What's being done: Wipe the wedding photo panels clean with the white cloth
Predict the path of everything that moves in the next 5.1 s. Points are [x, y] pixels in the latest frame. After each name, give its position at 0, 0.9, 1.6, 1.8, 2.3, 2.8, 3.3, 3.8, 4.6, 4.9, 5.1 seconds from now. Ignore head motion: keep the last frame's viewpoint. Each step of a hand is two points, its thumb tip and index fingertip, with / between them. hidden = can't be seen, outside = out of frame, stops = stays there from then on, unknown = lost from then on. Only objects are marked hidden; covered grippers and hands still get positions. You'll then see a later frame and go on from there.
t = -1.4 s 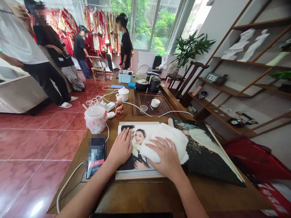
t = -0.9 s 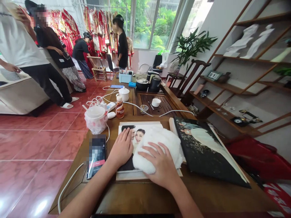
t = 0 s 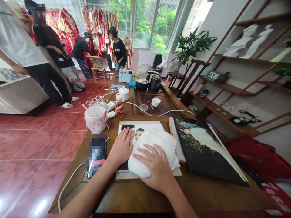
white cloth: [154, 152] [156, 151] [162, 148] [154, 152] [170, 143] [161, 140] [156, 139] [169, 134] [160, 131] [159, 140] [161, 147]
right hand: [139, 172]/[134, 157] [141, 170]/[136, 155] [144, 164]/[141, 150] [141, 173]/[135, 156] [151, 150]/[150, 140] [145, 152]/[143, 141] [140, 150]/[137, 139] [151, 137]/[150, 129] [142, 137]/[141, 128] [142, 151]/[139, 139] [142, 161]/[139, 147]

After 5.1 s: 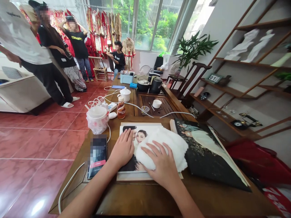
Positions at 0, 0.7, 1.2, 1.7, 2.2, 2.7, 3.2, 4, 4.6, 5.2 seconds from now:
white cloth: [163, 149] [171, 151] [172, 140] [182, 158] [238, 155] [259, 168] stops
white wedding photo panel with yellow stand on its back: [142, 148] [143, 149] [144, 150] [145, 151] [157, 155] [166, 162] [161, 161] [171, 160] [197, 168] [163, 163]
left hand: [133, 143]/[134, 132] [133, 142]/[134, 132] [134, 143]/[134, 132] [135, 144]/[135, 133] [139, 148]/[135, 134] [142, 150]/[130, 137] [141, 152]/[132, 151] [137, 150]/[135, 150] [133, 165]/[132, 160] [131, 172]/[133, 174]
right hand: [144, 162]/[141, 148] [151, 159]/[149, 146] [152, 143]/[151, 134] [173, 172]/[162, 156] [217, 160]/[204, 144] [200, 173]/[201, 154] [183, 160]/[187, 161] [203, 159]/[204, 153] [251, 173]/[244, 163] [196, 162]/[186, 162]

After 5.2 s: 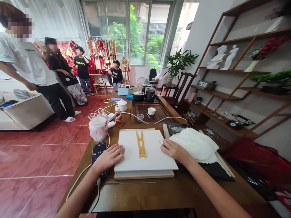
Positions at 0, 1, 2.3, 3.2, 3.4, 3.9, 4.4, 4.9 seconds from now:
white cloth: [196, 144] [196, 144] [196, 144] [179, 134] [170, 129] [148, 138] [147, 132] [152, 142]
white wedding photo panel with yellow stand on its back: [144, 150] [143, 149] [145, 150] [139, 145] [139, 145] [135, 145] stops
left hand: [121, 156]/[123, 159] [122, 155]/[123, 155] [121, 154]/[122, 154] [131, 140]/[131, 133] [131, 140]/[130, 133] stops
right hand: [166, 147]/[161, 149] [164, 143]/[153, 142] [168, 144]/[156, 142] [174, 139]/[171, 131] [170, 135]/[168, 125] [140, 154]/[135, 141] [146, 141]/[139, 133] [147, 154]/[141, 145]

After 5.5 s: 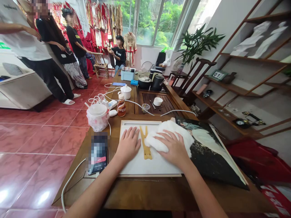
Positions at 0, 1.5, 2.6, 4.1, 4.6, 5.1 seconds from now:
white cloth: [170, 137] [173, 136] [173, 134] [177, 144] [178, 143] [175, 139]
right hand: [158, 148]/[154, 138] [160, 144]/[156, 134] [158, 139]/[156, 130] [163, 152]/[159, 142] [163, 151]/[159, 140] [161, 146]/[158, 137]

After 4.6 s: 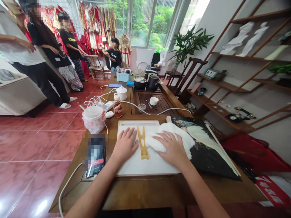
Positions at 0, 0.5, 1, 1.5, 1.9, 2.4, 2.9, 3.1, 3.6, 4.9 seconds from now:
white cloth: [171, 140] [168, 136] [173, 145] [169, 137] [178, 159] [167, 131] [176, 155] [177, 155] [166, 130] [173, 146]
right hand: [157, 148]/[153, 138] [155, 144]/[152, 135] [159, 154]/[154, 143] [155, 145]/[152, 136] [166, 175]/[157, 158] [153, 136]/[151, 128] [162, 169]/[156, 154] [163, 168]/[157, 153] [153, 136]/[151, 128] [159, 156]/[155, 144]

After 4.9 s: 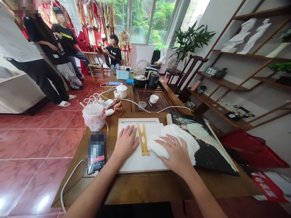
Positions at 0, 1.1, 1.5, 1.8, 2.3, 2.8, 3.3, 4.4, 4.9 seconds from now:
white cloth: [174, 142] [179, 150] [170, 131] [174, 139] [173, 138] [175, 142] [170, 134] [169, 131] [176, 151]
right hand: [160, 152]/[156, 141] [163, 160]/[158, 146] [155, 137]/[153, 127] [159, 149]/[155, 137] [157, 145]/[154, 134] [158, 151]/[155, 139] [155, 140]/[153, 131] [154, 137]/[152, 128] [169, 165]/[159, 150]

